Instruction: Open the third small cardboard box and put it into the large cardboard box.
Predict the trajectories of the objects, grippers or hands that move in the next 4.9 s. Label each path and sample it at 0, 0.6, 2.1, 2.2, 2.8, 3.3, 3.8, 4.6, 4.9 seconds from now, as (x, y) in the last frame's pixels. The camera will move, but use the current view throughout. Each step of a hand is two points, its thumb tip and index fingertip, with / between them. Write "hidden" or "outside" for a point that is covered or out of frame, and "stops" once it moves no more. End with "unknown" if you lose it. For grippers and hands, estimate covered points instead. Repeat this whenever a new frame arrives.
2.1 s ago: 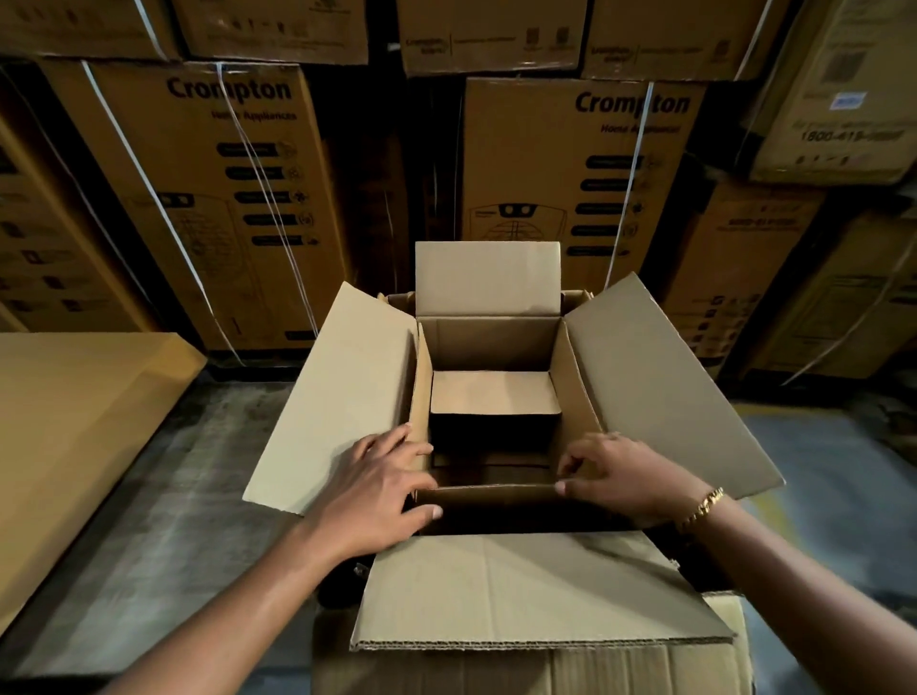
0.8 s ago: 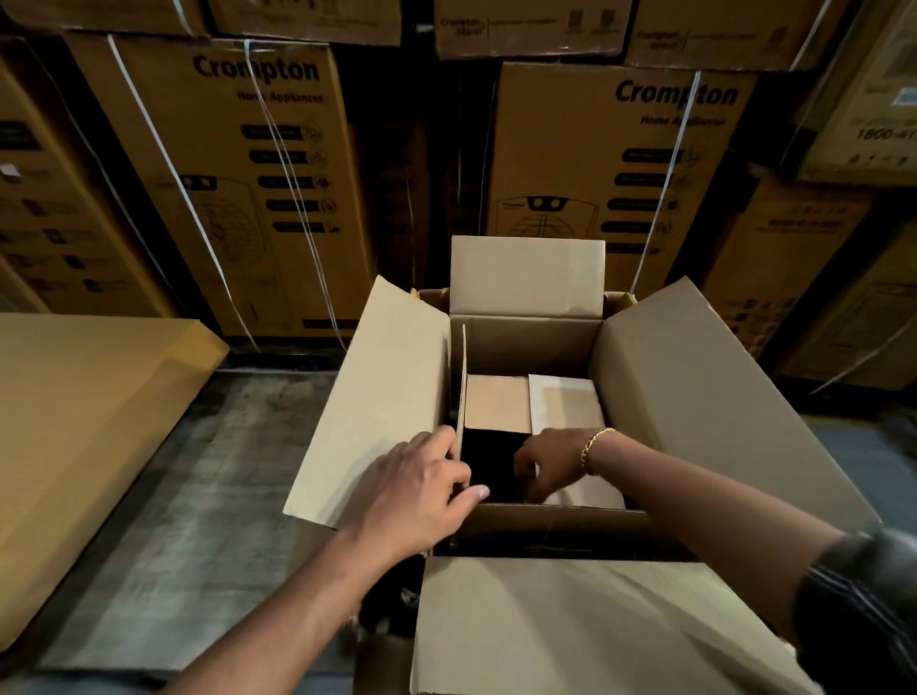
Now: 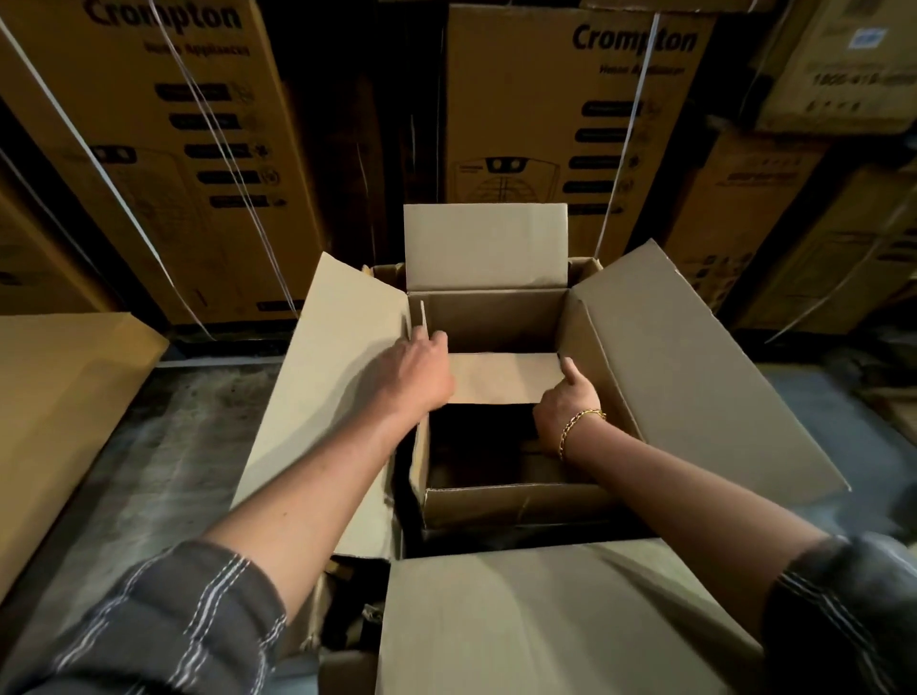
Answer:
small brown cardboard box: (509, 427) (512, 438) (520, 424) (518, 422) (503, 415) (500, 419) (501, 413) stops
left hand: (430, 367)/(434, 348) (446, 377)/(435, 316) (452, 339)/(429, 289) (451, 339)/(429, 289) (460, 346)/(426, 294) (453, 349)/(424, 297) (479, 352)/(436, 298) (459, 427)/(439, 360) (429, 427)/(422, 369)
right hand: (536, 429)/(558, 419) (553, 354)/(550, 318) (534, 337)/(541, 321) (519, 365)/(534, 377) (542, 474)/(566, 489) (550, 510)/(579, 515) (553, 490)/(543, 461) (596, 450)/(586, 407) (616, 454)/(600, 411)

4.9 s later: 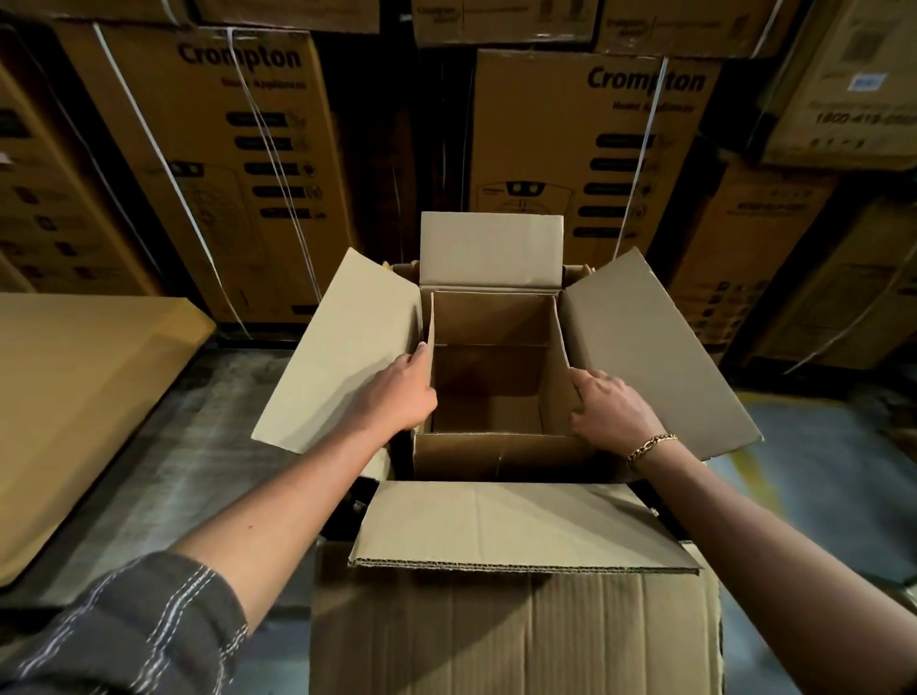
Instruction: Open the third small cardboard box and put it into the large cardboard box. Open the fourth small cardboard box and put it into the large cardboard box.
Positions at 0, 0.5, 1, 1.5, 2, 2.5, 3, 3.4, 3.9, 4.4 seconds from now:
small brown cardboard box: (494, 387) (496, 387) (494, 424) stops
left hand: (423, 384)/(422, 338) (438, 385)/(422, 335) (411, 344)/(381, 284) outside outside outside outside outside outside outside
right hand: (580, 415)/(572, 382) (568, 407)/(575, 380) (523, 354)/(543, 294) (144, 203)/(163, 112) outside outside outside outside outside outside

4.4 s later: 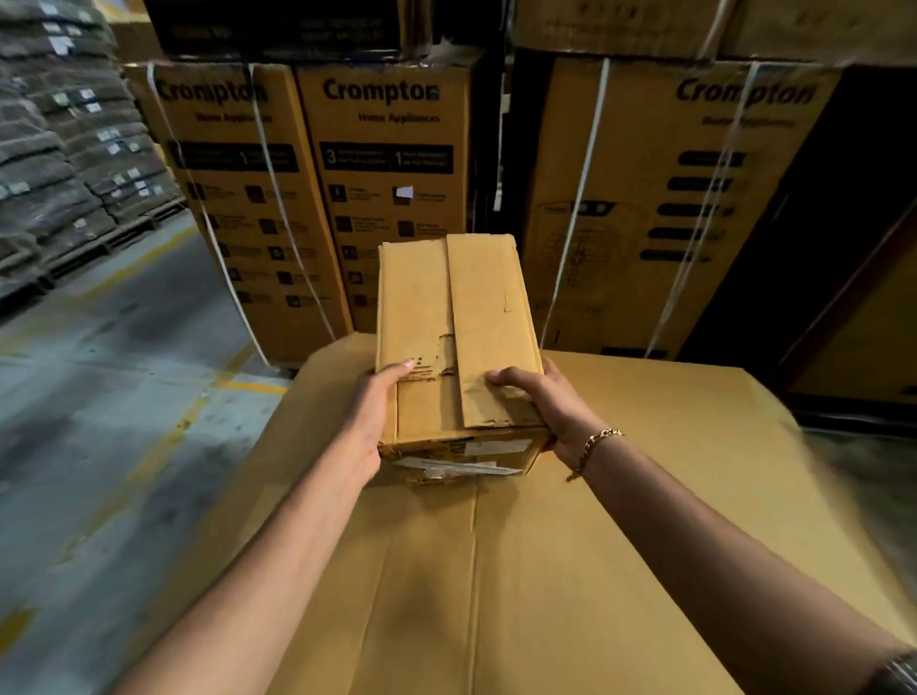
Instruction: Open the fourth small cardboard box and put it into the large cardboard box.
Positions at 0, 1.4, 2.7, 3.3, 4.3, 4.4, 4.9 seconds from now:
small yellow cardboard box with white labels: (456, 358) hidden outside outside outside outside outside

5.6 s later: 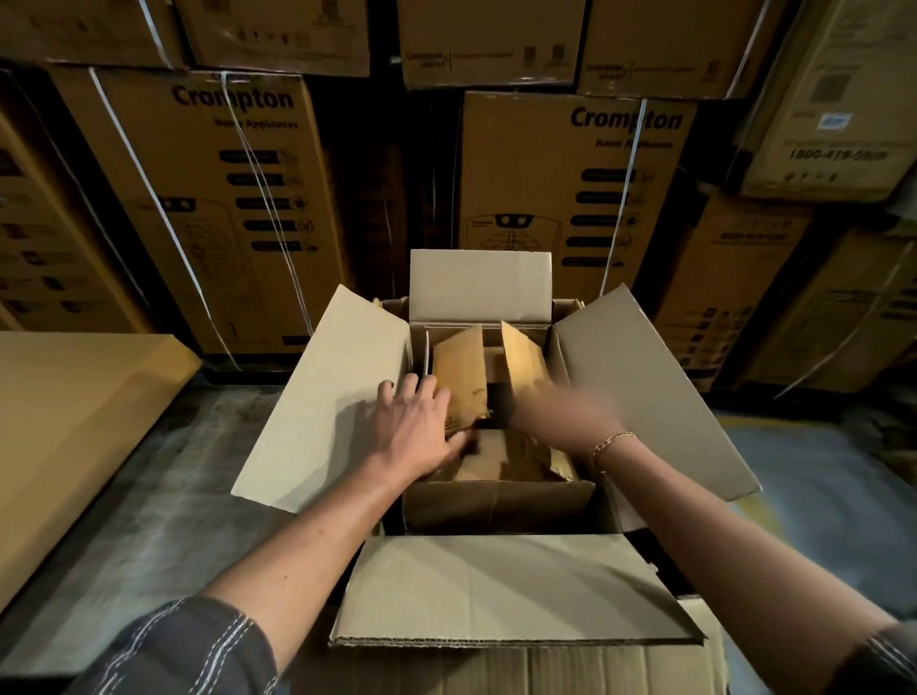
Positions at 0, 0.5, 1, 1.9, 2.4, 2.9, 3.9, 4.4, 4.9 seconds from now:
small yellow cardboard box with white labels: (494, 408) (492, 410) (490, 413) (487, 439) (494, 410) (491, 405) (484, 421) (482, 425) (489, 442)
left hand: (471, 432)/(440, 389) (409, 420)/(410, 390) (440, 434)/(424, 409) (494, 510)/(431, 490) (449, 395)/(428, 358) (457, 334)/(423, 295) (449, 395)/(440, 336) (492, 496)/(472, 477) (492, 547)/(463, 502)
right hand: (510, 414)/(536, 385) (566, 425)/(563, 400) (539, 452)/(554, 466) (510, 483)/(561, 496) (507, 424)/(519, 394) (514, 368)/(525, 324) (514, 402)/(521, 347) (525, 497)/(540, 463) (509, 529)/(528, 494)

